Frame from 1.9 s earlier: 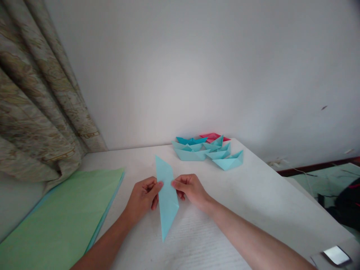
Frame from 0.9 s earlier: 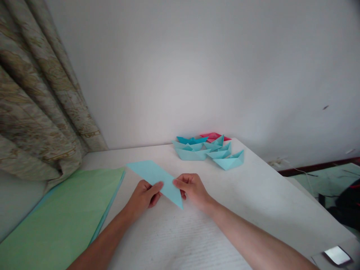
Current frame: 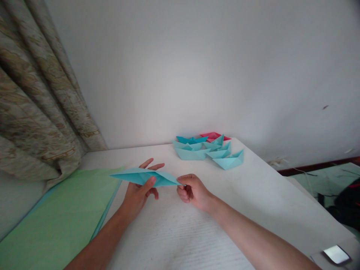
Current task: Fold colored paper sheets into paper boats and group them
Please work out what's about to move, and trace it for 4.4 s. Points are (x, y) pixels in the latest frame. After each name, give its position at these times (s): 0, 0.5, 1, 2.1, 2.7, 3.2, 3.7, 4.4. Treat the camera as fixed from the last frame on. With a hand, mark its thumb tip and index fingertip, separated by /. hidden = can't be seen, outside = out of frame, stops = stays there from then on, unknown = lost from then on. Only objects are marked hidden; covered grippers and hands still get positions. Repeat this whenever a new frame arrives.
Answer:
light blue paper boat: (145, 178) (150, 172) (173, 166) (189, 163) (193, 165) stops
light green paper sheet: (65, 218) (65, 218) (65, 218) (65, 218) (65, 218) (60, 223) (61, 221) (108, 206)
left hand: (158, 177)/(153, 159) (159, 171)/(161, 170) (163, 175)/(166, 173) (163, 176)/(161, 170) (128, 174)/(124, 168) (116, 176)/(114, 180) (117, 179)/(112, 179) (149, 177)/(152, 171)
right hand: (178, 179)/(184, 188) (171, 191)/(169, 180) (182, 172)/(178, 172) (194, 167)/(189, 160) (181, 185)/(176, 185) (181, 185)/(176, 184) (181, 184)/(176, 185) (171, 192)/(166, 184)

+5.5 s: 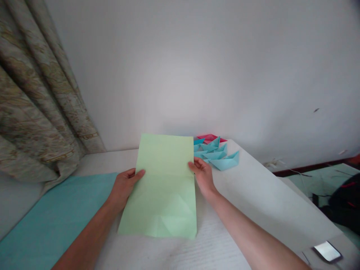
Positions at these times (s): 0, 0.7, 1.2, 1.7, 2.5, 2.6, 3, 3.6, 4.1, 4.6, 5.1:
light green paper sheet: (163, 184) (163, 201) (172, 219) (176, 231) (178, 240) (177, 234) (172, 219) (173, 208) (164, 204) (162, 209) (160, 210)
left hand: (147, 172)/(147, 171) (134, 185)/(140, 180) (166, 206)/(169, 184) (168, 211)/(175, 190) (166, 223)/(173, 197) (166, 211)/(172, 192) (165, 183)/(166, 183) (160, 180)/(158, 188) (152, 176)/(150, 184) (150, 181)/(151, 188) (149, 181)/(152, 178)
right hand: (189, 163)/(187, 160) (184, 174)/(182, 174) (199, 180)/(186, 179) (163, 222)/(170, 190) (167, 229)/(175, 196) (167, 223)/(174, 192) (160, 200)/(169, 179) (166, 181)/(163, 184) (172, 176)/(168, 180) (171, 179)/(169, 183) (171, 179)/(169, 182)

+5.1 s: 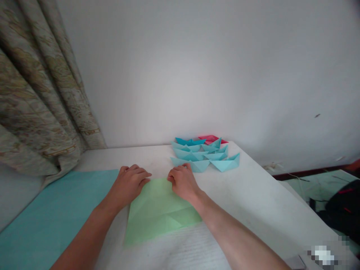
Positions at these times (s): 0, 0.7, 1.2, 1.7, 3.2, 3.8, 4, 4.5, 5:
light green paper sheet: (161, 208) (149, 204) (161, 207) (165, 188) (162, 182) (170, 203) (162, 194) (164, 192) (157, 182)
left hand: (149, 179)/(153, 176) (149, 178)/(151, 183) (155, 178)/(154, 187) (143, 167)/(140, 174) (144, 164)/(137, 173) (156, 176)/(154, 180) (150, 168)/(151, 169) (155, 176)/(157, 179) (146, 165)/(145, 173)
right hand: (172, 178)/(169, 181) (181, 168)/(179, 172) (175, 168)/(177, 177) (187, 158)/(185, 165) (155, 260)/(152, 263) (178, 167)/(175, 172) (179, 164)/(177, 169) (178, 162)/(177, 168) (167, 174)/(167, 172)

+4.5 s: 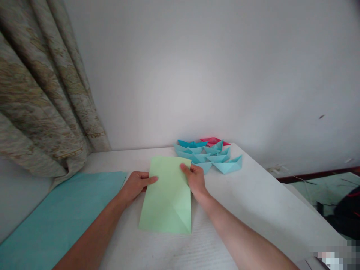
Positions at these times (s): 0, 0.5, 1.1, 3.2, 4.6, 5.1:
light green paper sheet: (168, 194) (161, 184) (159, 185) (187, 204) (150, 206) (155, 212)
left hand: (159, 178)/(161, 181) (150, 167)/(148, 175) (148, 167)/(148, 172) (163, 186)/(166, 185) (151, 176)/(154, 176) (157, 178)/(161, 177)
right hand: (181, 165)/(180, 170) (170, 176)/(170, 174) (171, 173)/(170, 175) (184, 164)/(179, 169) (166, 188)/(161, 183) (164, 188)/(162, 176)

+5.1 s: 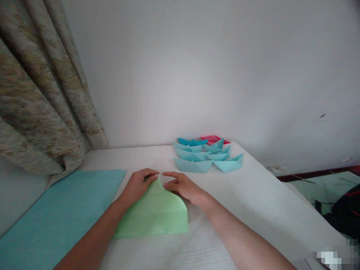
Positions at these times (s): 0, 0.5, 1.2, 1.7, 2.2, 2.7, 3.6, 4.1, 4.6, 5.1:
light green paper sheet: (154, 210) (155, 210) (159, 226) (146, 201) (155, 221) (152, 205) (155, 197) (164, 160) (156, 157) (161, 159)
left hand: (157, 176)/(160, 175) (157, 175)/(160, 175) (164, 185)/(163, 193) (144, 168)/(145, 172) (160, 181)/(159, 188) (149, 171)/(150, 176) (150, 175)/(146, 183) (154, 166)/(153, 165) (161, 170)/(161, 164) (165, 174)/(167, 179)
right hand: (163, 187)/(161, 174) (164, 190)/(160, 186) (161, 192)/(163, 196) (162, 192)/(165, 197) (163, 192)/(164, 196) (164, 188)/(165, 192) (186, 163)/(182, 165) (160, 186)/(160, 180) (182, 164)/(172, 171) (180, 167)/(177, 171)

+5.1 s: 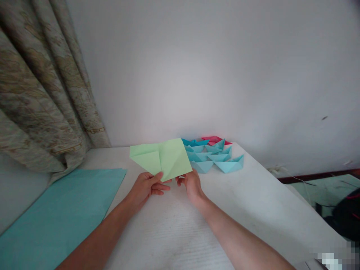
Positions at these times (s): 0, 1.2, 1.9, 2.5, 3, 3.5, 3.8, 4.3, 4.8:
left hand: (166, 174)/(168, 179) (169, 182)/(173, 186) (167, 178)/(169, 184) (165, 174)/(166, 175) (162, 171)/(162, 168) (163, 171)/(162, 166) (162, 171)/(162, 167) (164, 171)/(162, 164) (162, 170)/(161, 164)
right hand: (182, 167)/(178, 171) (168, 175)/(171, 182) (169, 173)/(171, 176) (176, 166)/(179, 173) (184, 161)/(185, 173) (174, 168)/(176, 180) (171, 170)/(176, 181) (173, 168)/(178, 181) (160, 183)/(164, 191)

